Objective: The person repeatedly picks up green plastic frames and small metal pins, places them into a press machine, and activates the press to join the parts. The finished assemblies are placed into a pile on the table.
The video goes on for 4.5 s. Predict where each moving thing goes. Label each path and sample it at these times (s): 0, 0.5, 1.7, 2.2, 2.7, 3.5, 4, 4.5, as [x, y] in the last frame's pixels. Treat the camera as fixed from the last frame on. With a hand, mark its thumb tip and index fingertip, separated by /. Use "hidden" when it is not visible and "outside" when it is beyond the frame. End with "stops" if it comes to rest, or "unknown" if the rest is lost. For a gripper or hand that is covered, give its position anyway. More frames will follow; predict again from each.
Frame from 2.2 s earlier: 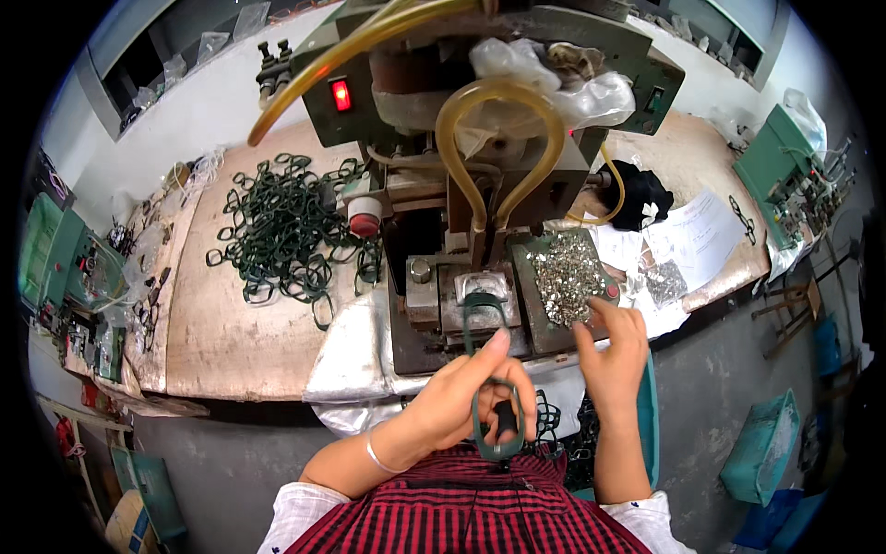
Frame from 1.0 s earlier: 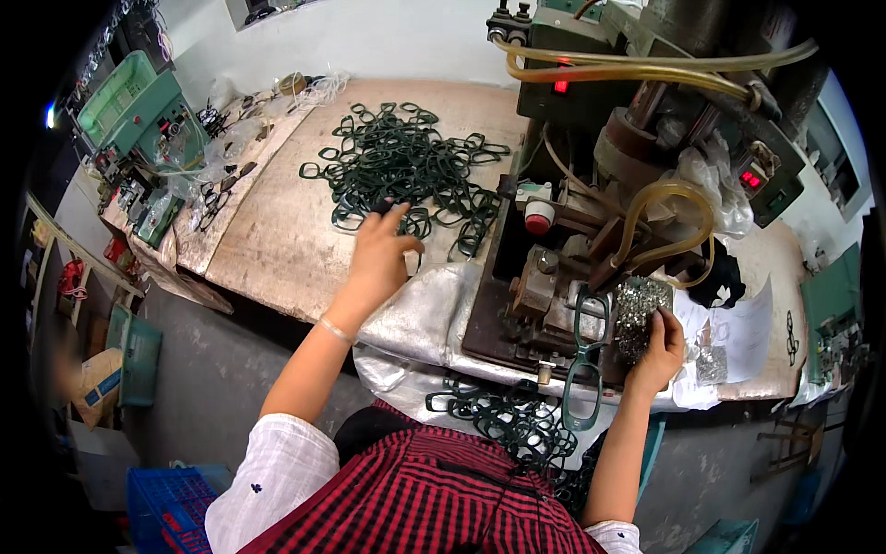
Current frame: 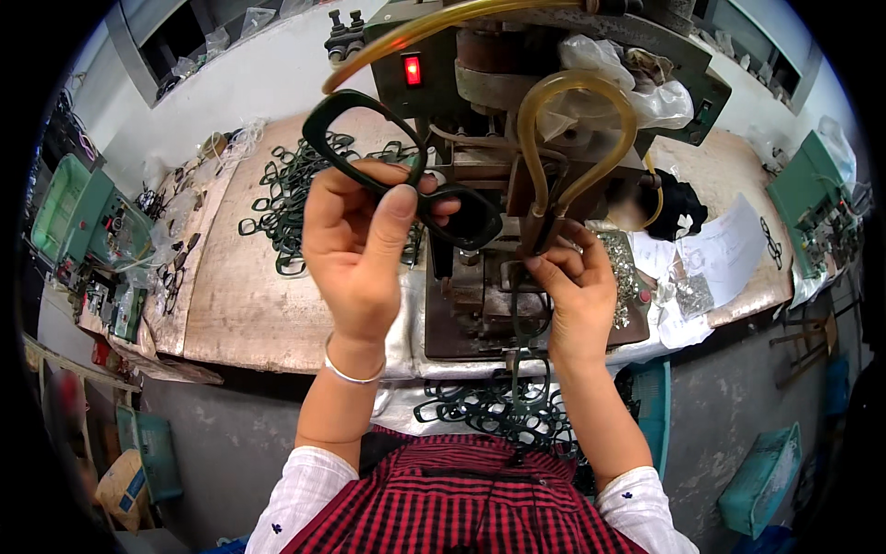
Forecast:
green plastic eyeglass frame: [410, 173] [447, 257] [411, 212] [531, 336] [534, 338] [531, 340] [531, 340] hidden
green plastic eyeglass frame: hidden hidden hidden hidden hidden hidden [381, 231] [533, 341]
left hand: [405, 198]/[395, 177] [398, 256]/[401, 216] [407, 229]/[391, 209] [500, 357]/[511, 349] [511, 356]/[525, 349] [366, 252]/[376, 246] [386, 244]/[360, 231] [514, 355]/[510, 359]
right hand: [533, 262]/[553, 226] [603, 289]/[609, 277] [529, 261]/[553, 224] [573, 276]/[570, 249] [581, 274]/[582, 260] [618, 307]/[619, 298] [535, 263]/[559, 225] [601, 294]/[607, 284]

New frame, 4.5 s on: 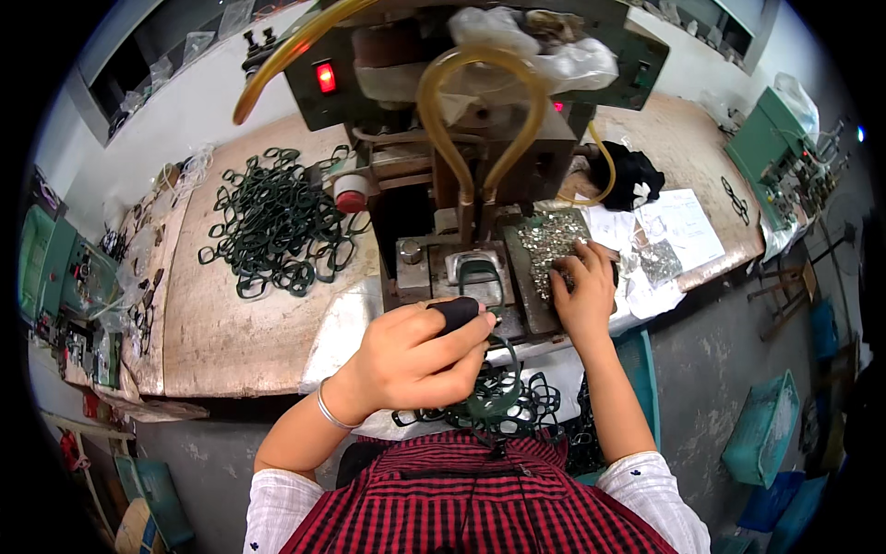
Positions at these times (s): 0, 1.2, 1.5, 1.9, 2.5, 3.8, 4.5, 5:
green plastic eyeglass frame: hidden hidden hidden [296, 263] [347, 180] [492, 331] [492, 331] hidden
green plastic eyeglass frame: hidden hidden hidden hidden hidden hidden [327, 263] [353, 241]
left hand: [470, 349]/[466, 353] [308, 243]/[290, 230] [324, 265]/[320, 257] [305, 265]/[292, 270] [363, 195]/[346, 165] [331, 280]/[335, 279] [318, 248]/[317, 249] [349, 254]/[338, 236]
right hand: [560, 274]/[564, 265] [529, 263]/[531, 254] [514, 268]/[514, 256] [465, 255]/[486, 215] [476, 254]/[494, 215] [589, 245]/[591, 244] [498, 254]/[508, 226] [482, 278]/[500, 219]

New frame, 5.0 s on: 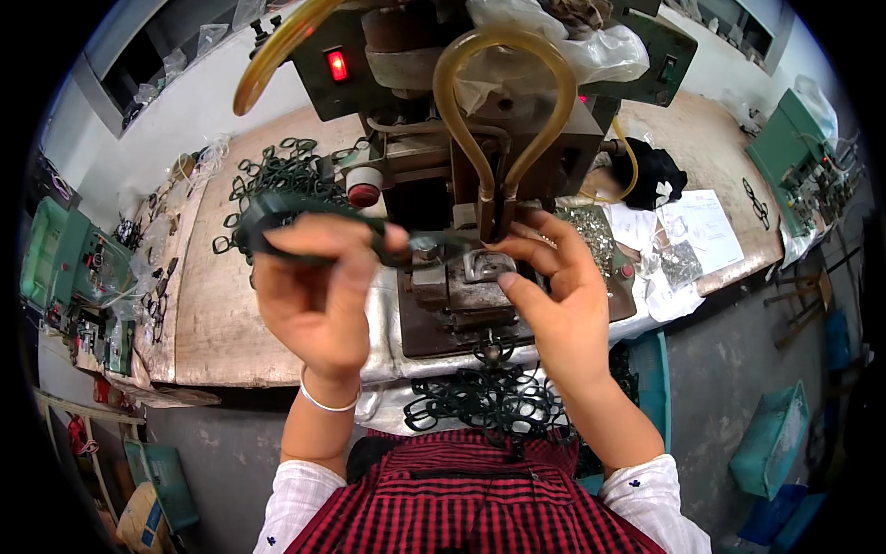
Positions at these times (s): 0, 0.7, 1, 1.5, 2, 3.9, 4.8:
green plastic eyeglass frame: [363, 235] [508, 332] [504, 337] [504, 337] [504, 337] hidden hidden
left hand: [359, 249]/[347, 230] [491, 348]/[506, 340] [315, 238]/[314, 229] [342, 207]/[334, 202] [373, 203]/[314, 174] [317, 233]/[308, 211] [366, 220]/[331, 206]
right hand: [501, 275]/[521, 214] [544, 230]/[549, 225] [586, 249]/[588, 244] [570, 264]/[569, 246] [498, 250]/[520, 202] [557, 252]/[557, 241] [493, 251]/[518, 207]

